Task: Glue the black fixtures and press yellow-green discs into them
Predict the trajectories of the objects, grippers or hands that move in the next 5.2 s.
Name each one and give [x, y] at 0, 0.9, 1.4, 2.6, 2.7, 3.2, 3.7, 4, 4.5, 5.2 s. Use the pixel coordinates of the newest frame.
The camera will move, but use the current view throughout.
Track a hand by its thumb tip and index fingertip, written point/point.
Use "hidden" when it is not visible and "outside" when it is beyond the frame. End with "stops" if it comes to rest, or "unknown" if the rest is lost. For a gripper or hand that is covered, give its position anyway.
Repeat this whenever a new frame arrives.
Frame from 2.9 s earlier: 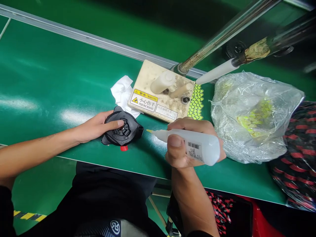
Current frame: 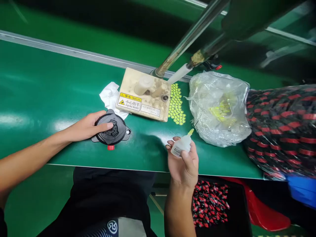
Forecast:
black round fixture with red tab: [112, 129] [112, 137] [109, 141] [110, 140] [110, 140] [104, 142] [143, 74] [140, 77] [149, 76] [148, 77]
white glue bottle with yellow nozzle: [181, 145] [193, 145] stops
left hand: [115, 124]/[114, 122] [116, 131]/[115, 127] [114, 137]/[111, 129] [114, 132]/[114, 129] [114, 132]/[113, 129] [106, 149]/[115, 128] [159, 76]/[149, 53] [155, 74]/[150, 61] [152, 74]/[155, 60] [152, 83]/[152, 62]
right hand: [184, 149]/[184, 138] [176, 142]/[176, 133] [168, 127]/[164, 125] [122, 148]/[126, 151] [121, 148]/[127, 155] [123, 151]/[124, 154] [142, 155]/[138, 162] [140, 152]/[137, 159] [135, 151]/[133, 159] [268, 211]/outside

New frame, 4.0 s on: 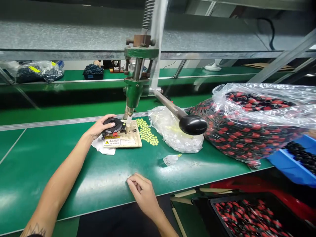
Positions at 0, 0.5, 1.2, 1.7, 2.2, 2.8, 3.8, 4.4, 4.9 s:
black round fixture with red tab: [113, 127] [119, 125] stops
metal press lever with black knob: [180, 114] [180, 114] [180, 114] [157, 121] stops
right hand: [130, 179]/[129, 187] [125, 180]/[127, 189] [165, 171]/[170, 164] [156, 134]/[154, 147] [153, 139]/[154, 152] stops

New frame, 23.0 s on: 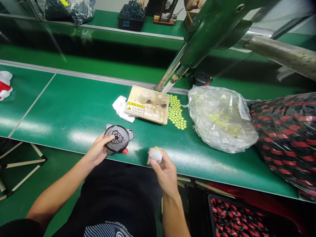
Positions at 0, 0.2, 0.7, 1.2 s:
black round fixture with red tab: [118, 139] [122, 147] [123, 156] [124, 157]
white glue bottle with yellow nozzle: [155, 155] [164, 157] [181, 152] [187, 153]
left hand: [115, 134]/[116, 131] [119, 143]/[122, 138] [122, 154]/[123, 150] [124, 155]/[125, 150]
right hand: [151, 158]/[150, 152] [164, 163]/[162, 152] [191, 152]/[177, 145] [201, 146]/[181, 147]

